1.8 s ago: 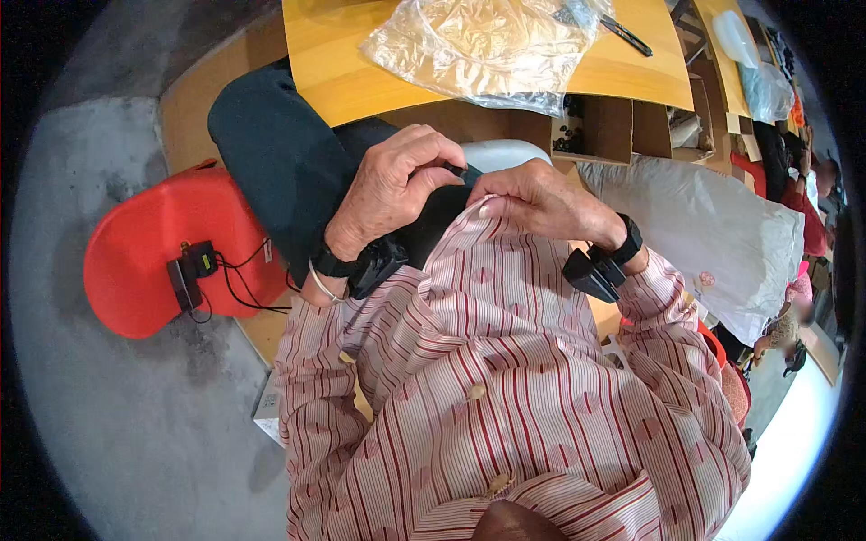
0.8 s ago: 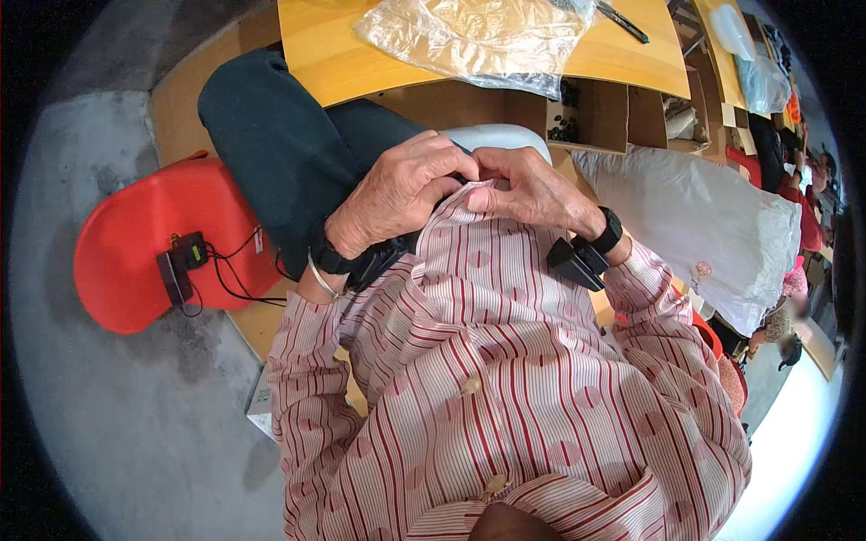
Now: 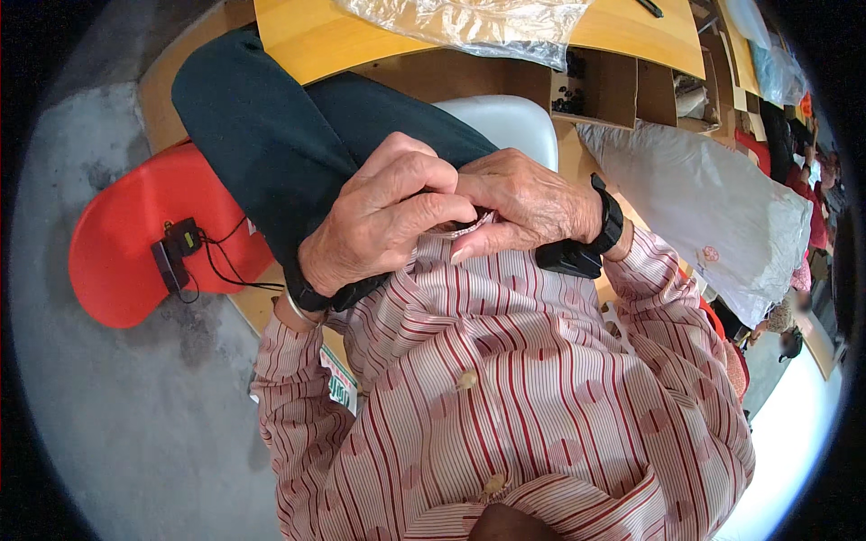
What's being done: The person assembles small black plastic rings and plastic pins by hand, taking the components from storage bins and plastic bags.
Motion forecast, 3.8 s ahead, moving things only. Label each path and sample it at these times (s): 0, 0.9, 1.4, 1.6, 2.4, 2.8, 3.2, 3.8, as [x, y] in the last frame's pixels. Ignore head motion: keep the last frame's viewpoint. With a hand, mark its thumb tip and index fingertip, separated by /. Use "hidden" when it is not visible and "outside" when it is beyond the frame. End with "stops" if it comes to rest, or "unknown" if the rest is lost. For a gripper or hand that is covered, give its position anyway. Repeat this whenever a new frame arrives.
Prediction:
black plastic ring and pin assembly: [475, 216] [462, 213] [455, 212] [445, 220] [439, 216] [404, 183] [358, 169] [375, 156]
left hand: [446, 226]/[465, 207] [443, 216]/[455, 194] [428, 215]/[442, 197] [417, 219]/[433, 203] [424, 209]/[420, 197] [396, 183]/[394, 166] [346, 162]/[361, 145] [348, 149]/[373, 135]
right hand: [459, 267]/[455, 212] [448, 246]/[443, 213] [440, 246]/[447, 205] [437, 255]/[452, 202] [434, 250]/[450, 198] [406, 225]/[431, 177] [392, 209]/[394, 142] [396, 192]/[415, 164]

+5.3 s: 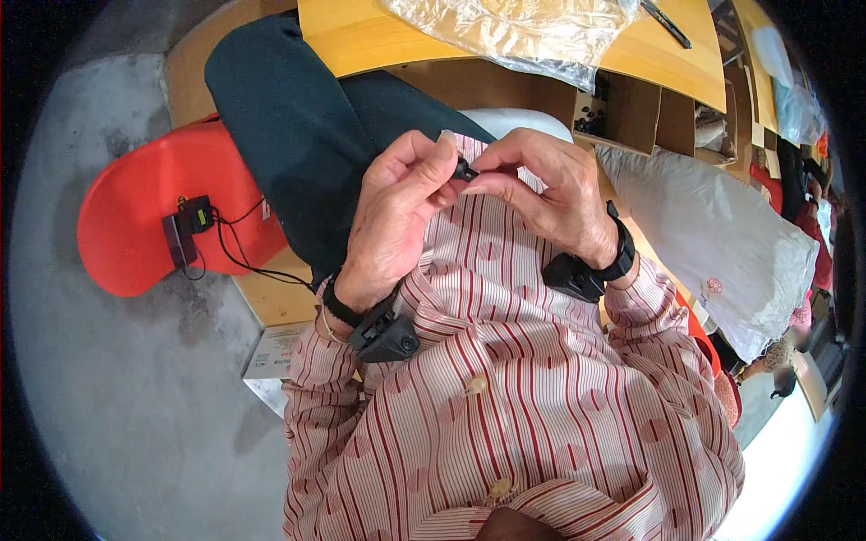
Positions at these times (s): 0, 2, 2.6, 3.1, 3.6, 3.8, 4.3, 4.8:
black plastic ring and pin assembly: [464, 170] [479, 186] [482, 200] [477, 206] [475, 206] [471, 205] [459, 204] [452, 201]
left hand: [442, 147]/[446, 165] [479, 191]/[468, 184] [476, 204]/[470, 196] [473, 197]/[476, 204] [473, 201]/[471, 205] [472, 199]/[470, 206] [450, 199]/[459, 203] [439, 208]/[451, 190]
right hand: [472, 193]/[486, 169] [484, 189]/[495, 184] [483, 201]/[486, 188] [475, 217]/[461, 196] [485, 210]/[461, 199] [486, 205]/[460, 195] [473, 209]/[454, 192] [456, 212]/[441, 193]

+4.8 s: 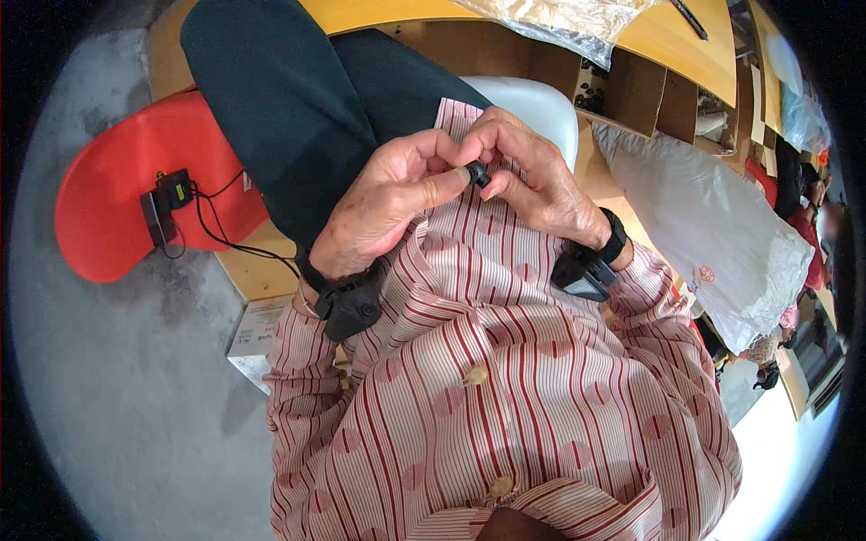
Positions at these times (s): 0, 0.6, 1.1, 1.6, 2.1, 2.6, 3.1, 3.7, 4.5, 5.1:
black plastic ring and pin assembly: [478, 173] [463, 177] [460, 189] [454, 193] [450, 174] [449, 188] [441, 166] [635, 83] hidden hidden
left hand: [462, 180]/[476, 158] [461, 177]/[458, 147] [453, 186]/[456, 163] [447, 194]/[455, 158] [462, 217]/[439, 152] [459, 223]/[438, 161] [426, 187]/[425, 118] [524, 12]/[531, 3] unknown
right hand: [479, 187]/[465, 161] [469, 190]/[457, 158] [466, 211]/[462, 178] [455, 219]/[458, 181] [454, 210]/[456, 166] [447, 228]/[447, 174] [443, 200]/[433, 152] [638, 107]/[636, 81] unknown

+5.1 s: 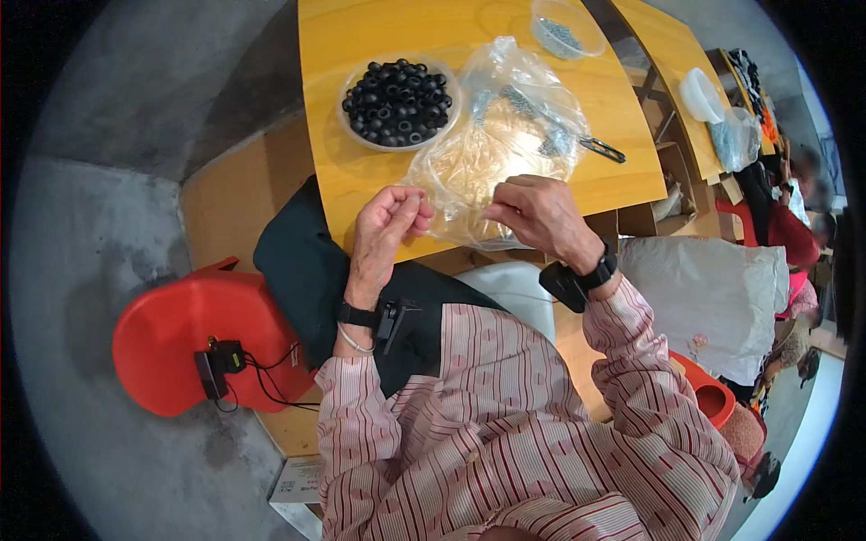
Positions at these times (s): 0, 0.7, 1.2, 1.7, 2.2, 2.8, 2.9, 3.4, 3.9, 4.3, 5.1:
black plastic ring: hidden hidden hidden hidden [393, 171] [413, 196] [414, 195] [415, 204] [437, 195] [457, 183] [453, 189]
left hand: [413, 197]/[423, 198] [395, 195]/[404, 193] [362, 209]/[372, 205] [371, 208]/[381, 202] [383, 207]/[391, 199] [405, 199]/[410, 192] [408, 200]/[410, 191] [417, 214]/[408, 202] [445, 202]/[437, 180] [463, 192]/[457, 174] [461, 198]/[458, 182]
right hand: [488, 214]/[507, 208] [449, 113]/[453, 110] [351, 125]/[341, 112] [363, 122]/[355, 110] [402, 184]/[397, 162] [418, 207]/[418, 188] [420, 206]/[419, 188] [419, 215]/[419, 196] [443, 209]/[440, 189] [478, 189]/[474, 169] [541, 125]/[540, 118]

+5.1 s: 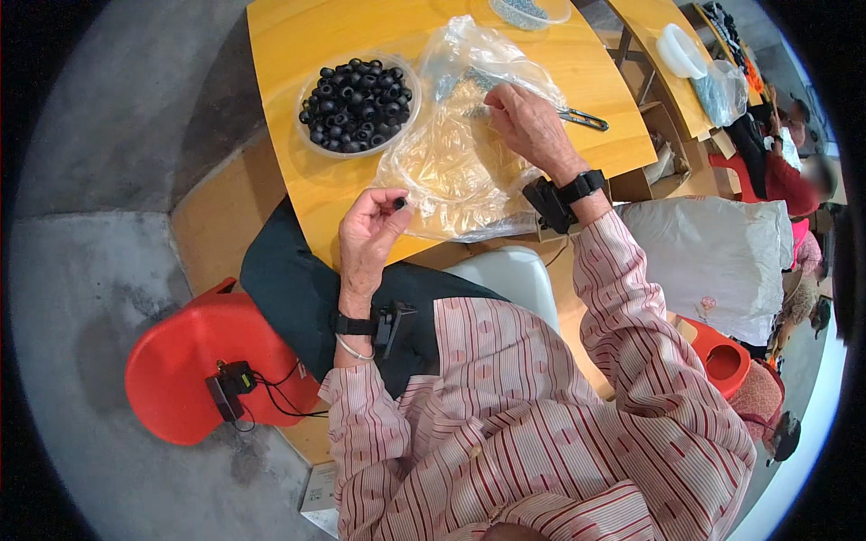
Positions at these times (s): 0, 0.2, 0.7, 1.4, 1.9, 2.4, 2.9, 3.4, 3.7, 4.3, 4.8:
black plastic ring: [399, 203] [405, 199] [406, 201] [403, 204] [384, 215] [362, 232] [361, 237] [354, 241] [345, 238] [336, 244] [330, 246]
tiny metal spring: hidden hidden hidden hidden [449, 121] [367, 212] [353, 236] [346, 244] [343, 244] [337, 243] [330, 244]
left hand: [409, 212]/[404, 195] [414, 209]/[409, 191] [416, 210]/[411, 191] [413, 214]/[408, 195] [392, 224]/[386, 208] [371, 241]/[365, 224] [369, 247]/[362, 230] [364, 249]/[357, 234] [355, 247]/[348, 230] [345, 255]/[340, 238] [338, 256]/[332, 240]
right hand: [496, 110]/[494, 103] [503, 111]/[504, 104] [499, 116]/[501, 110] [487, 103]/[494, 100] [462, 125]/[465, 121] [384, 214]/[381, 207] [382, 243]/[365, 230] [375, 253]/[356, 240] [372, 247]/[349, 237] [341, 196]/[327, 188] [309, 160]/[296, 150]

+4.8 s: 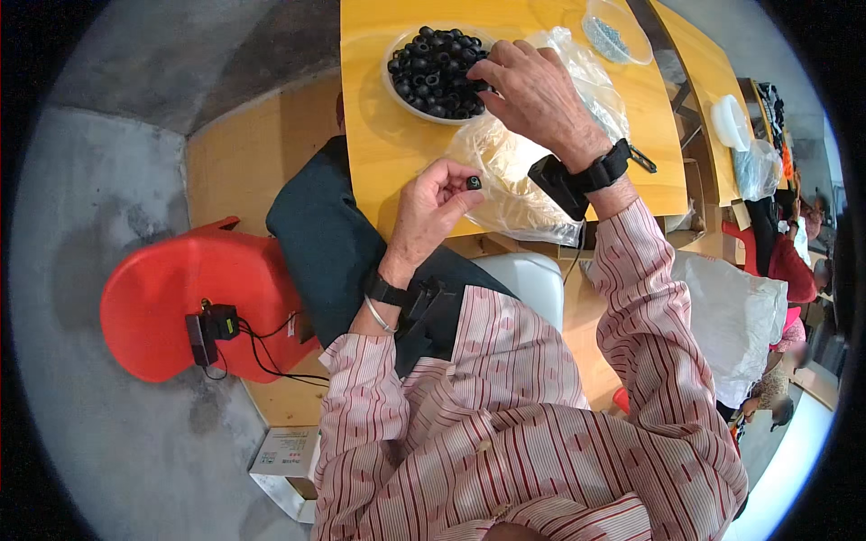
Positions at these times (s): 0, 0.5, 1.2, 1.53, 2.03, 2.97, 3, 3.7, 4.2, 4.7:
black plastic ring: [474, 183] [475, 183] [474, 185] [475, 184] [488, 186] [475, 197] [474, 198] [468, 201] [479, 203] [494, 209]
black plastic pin: hidden hidden hidden hidden [505, 144] [483, 192] [482, 192] [474, 199] [486, 203] [497, 213]
left hand: [480, 196]/[477, 178] [481, 197]/[478, 179] [481, 199]/[478, 181] [481, 198]/[479, 180] [495, 197]/[490, 180] [481, 209]/[474, 193] [481, 209]/[474, 193] [475, 211]/[468, 195] [482, 212]/[479, 196] [486, 209]/[493, 200]
right hand: [490, 89]/[482, 74] [489, 88]/[477, 77] [483, 91]/[477, 86] [494, 91]/[483, 88] [513, 145]/[509, 137] [492, 195]/[490, 187] [491, 195]/[489, 187] [482, 201]/[482, 192] [492, 205]/[490, 201] [497, 219]/[501, 210]

